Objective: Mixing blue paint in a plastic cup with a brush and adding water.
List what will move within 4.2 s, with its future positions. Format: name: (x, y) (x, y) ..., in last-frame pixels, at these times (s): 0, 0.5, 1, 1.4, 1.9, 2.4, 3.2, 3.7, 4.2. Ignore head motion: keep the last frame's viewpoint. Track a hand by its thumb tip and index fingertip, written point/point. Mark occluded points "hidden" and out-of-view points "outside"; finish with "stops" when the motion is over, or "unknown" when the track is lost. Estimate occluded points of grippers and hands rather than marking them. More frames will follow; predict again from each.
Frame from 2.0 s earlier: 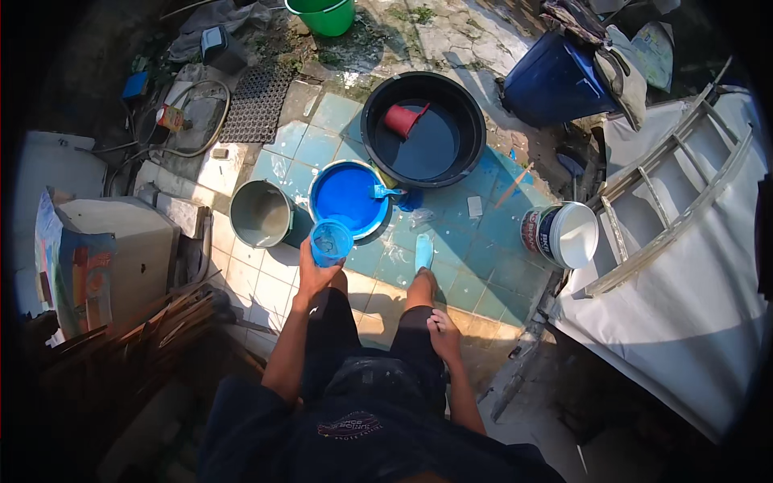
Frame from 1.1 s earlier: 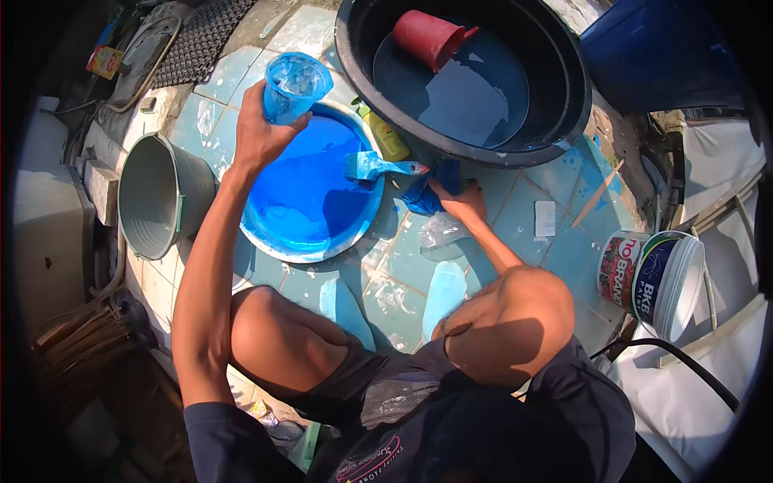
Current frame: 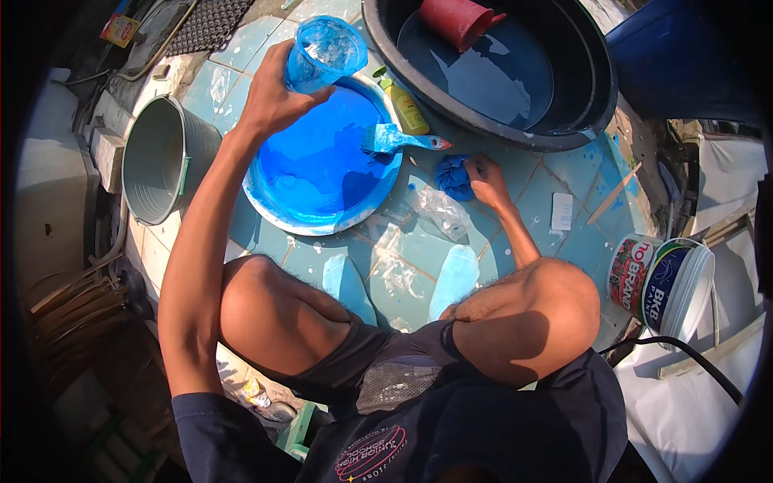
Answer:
paint-stained plastic cup: (325, 56) (332, 61) (346, 78) (346, 77) (326, 113) (346, 87) (325, 73) (345, 74) (341, 79)
plastic bag of blue paint: (452, 185) (459, 207) (441, 214) (432, 216) (473, 221) (492, 93) (438, 99) (444, 102) (437, 101)
left hand: (326, 87)/(303, 43) (334, 97)/(314, 48) (344, 112)/(332, 58) (342, 113)/(329, 58) (314, 143)/(308, 85) (334, 126)/(318, 57) (322, 115)/(291, 51) (348, 114)/(315, 47) (343, 117)/(309, 50)
right hand: (465, 162)/(463, 160) (458, 175)/(458, 173) (439, 245)/(435, 241) (428, 208)/(454, 181) (484, 198)/(456, 193) (412, 7)/(402, 46) (360, 16)/(355, 35) (388, 26)/(374, 43) (379, 30)/(368, 45)

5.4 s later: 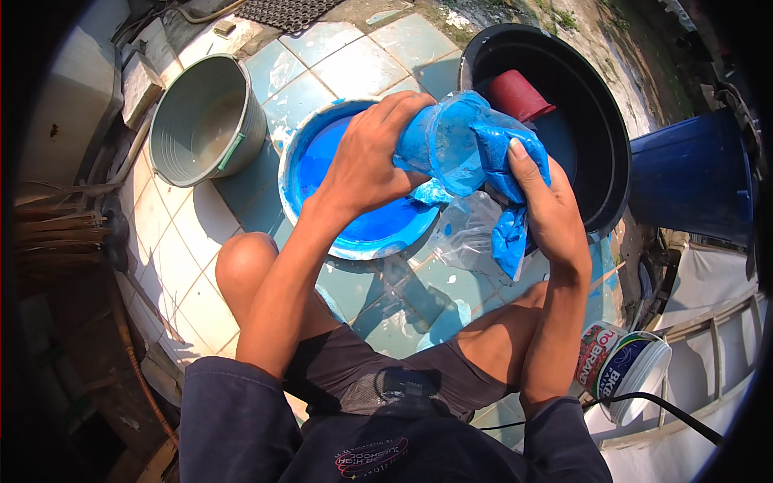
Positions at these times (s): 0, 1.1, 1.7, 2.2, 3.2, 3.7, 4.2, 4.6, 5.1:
paint-stained plastic cup: (446, 142) (449, 150) (454, 166) (456, 174) (456, 177) (453, 165) (456, 161) stops
plastic bag of blue paint: (502, 181) (493, 167) (491, 175) (486, 183) (497, 192) (517, 210) (539, 201) (533, 194) (550, 206)
left hand: (425, 173)/(432, 103) (444, 188)/(441, 117) (449, 192)/(445, 126) (454, 195)/(445, 136) (456, 204)/(450, 138) (453, 194)/(446, 125) (455, 190)/(443, 120) (451, 194)/(442, 124) (451, 195)/(442, 121)
right hand: (516, 136)/(481, 143) (505, 143)/(503, 164) (487, 158)/(503, 173) (483, 168)/(499, 179) (502, 173)/(494, 172) (546, 160)/(509, 154) (592, 153)/(537, 128) (590, 155)/(523, 127) (590, 159)/(539, 140)

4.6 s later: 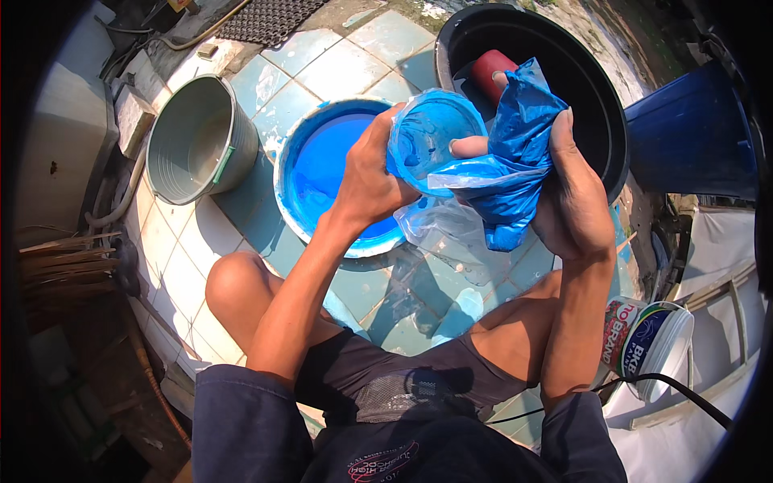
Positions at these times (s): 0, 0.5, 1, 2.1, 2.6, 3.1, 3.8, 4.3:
paint-stained plastic cup: (435, 141) (435, 139) (433, 142) (419, 112) (441, 131) (447, 142) (454, 154) (451, 154)
plastic bag of blue paint: (513, 159) (532, 168) (522, 169) (594, 178) (555, 179) (528, 193) (502, 191) (505, 190)
left hand: (436, 177)/(416, 107) (436, 177)/(414, 104) (436, 176)/(414, 106) (431, 149)/(398, 87) (442, 167)/(414, 97) (446, 178)/(422, 105) (447, 182)/(438, 116) (451, 181)/(437, 114)
right hand: (564, 108)/(493, 93) (565, 110)/(509, 102) (508, 171)/(486, 151) (630, 123)/(526, 112) (569, 113)/(533, 106) (543, 140)/(510, 135) (493, 144)/(472, 138) (502, 130)/(484, 145)

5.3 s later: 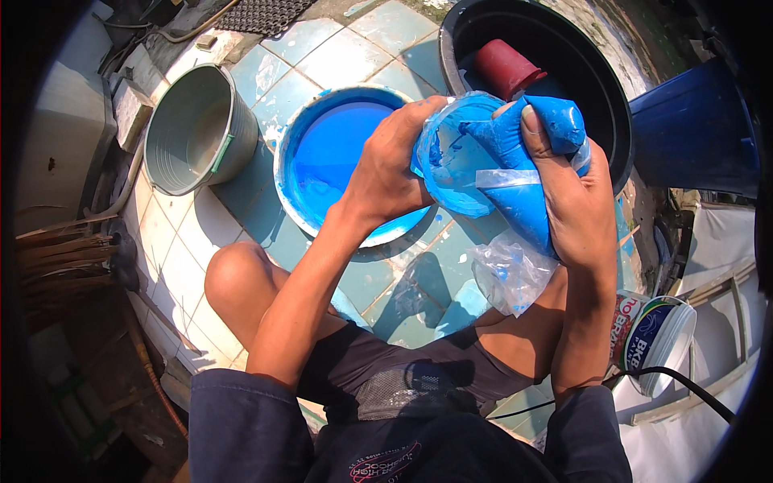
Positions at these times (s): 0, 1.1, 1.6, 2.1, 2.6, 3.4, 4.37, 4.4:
paint-stained plastic cup: (463, 155) (461, 154) (460, 151) (455, 146) (450, 145) (446, 144) (458, 147) (458, 147)
plastic bag of blue paint: (522, 179) (521, 179) (524, 182) (519, 178) (520, 178) (519, 176) (560, 166) (560, 166)
left hand: (461, 183)/(449, 107) (459, 178)/(448, 107) (461, 177)/(449, 101) (453, 176)/(441, 99) (451, 179)/(437, 98) (449, 179)/(436, 98) (453, 181)/(445, 101) (453, 181)/(445, 101)
right hand: (523, 115)/(504, 137) (520, 130)/(505, 134) (523, 132)/(508, 138) (515, 137)/(504, 132) (514, 138)/(504, 136) (517, 138)/(505, 136) (587, 94)/(525, 83) (583, 91)/(523, 85)

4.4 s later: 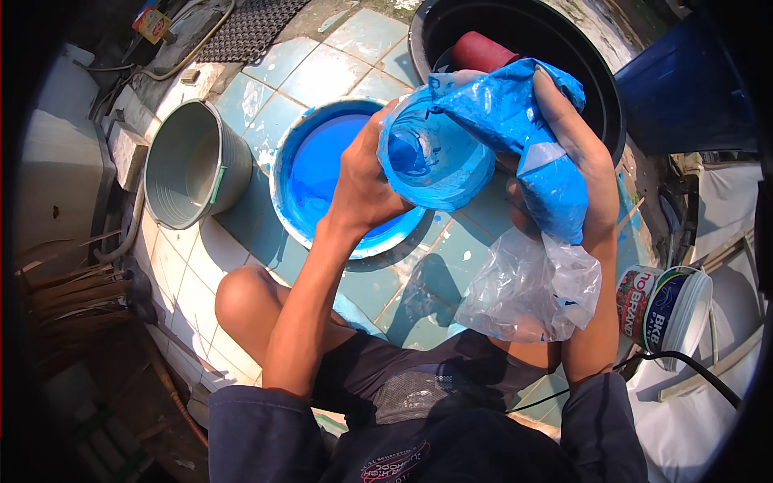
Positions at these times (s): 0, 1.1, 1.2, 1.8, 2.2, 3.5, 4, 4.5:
paint-stained plastic cup: (435, 150) (399, 139) (408, 140) (443, 133) (438, 133) (429, 125) (439, 106) (426, 122)
plastic bag of blue paint: (535, 155) (506, 152) (510, 156) (550, 160) (543, 158) (508, 153) (496, 123) (486, 136)
left hand: (436, 183)/(414, 106) (430, 175)/(405, 119) (440, 179)/(422, 122) (458, 178)/(434, 99) (449, 172)/(415, 86) (436, 165)/(399, 85) (440, 152)/(401, 81) (433, 146)/(391, 77)
right hand: (546, 72)/(485, 78) (518, 68)/(465, 80) (520, 71)/(471, 81) (556, 72)/(487, 78) (558, 74)/(485, 78) (504, 117)/(464, 96) (507, 119)/(492, 66) (479, 101)/(465, 111)

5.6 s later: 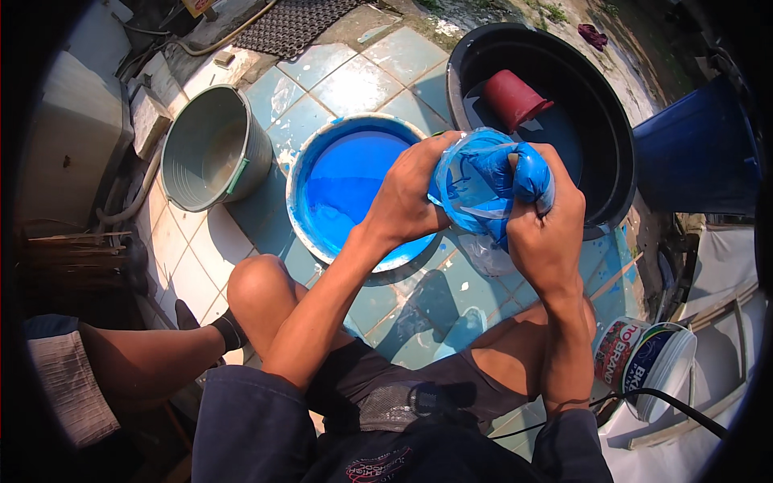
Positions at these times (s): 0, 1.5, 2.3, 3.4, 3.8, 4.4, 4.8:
paint-stained plastic cup: (472, 180) (460, 202) (466, 233) (473, 190) (449, 172) (289, 93) (332, 161)
plastic bag of blue paint: (511, 190) (527, 223) (514, 249) (545, 221) (512, 228) (579, 230) (595, 277)
left hand: (469, 209)/(461, 139) (452, 240)/(452, 155) (455, 256)/(460, 179) (470, 246)/(461, 156) (454, 222)/(440, 144) (302, 136)/(286, 86) (325, 184)/(321, 143)
right hand: (519, 192)/(512, 154) (515, 204)/(505, 175) (525, 256)/(495, 218) (558, 249)/(551, 186) (504, 254)/(540, 163) (590, 235)/(621, 223) (632, 281)/(644, 282)

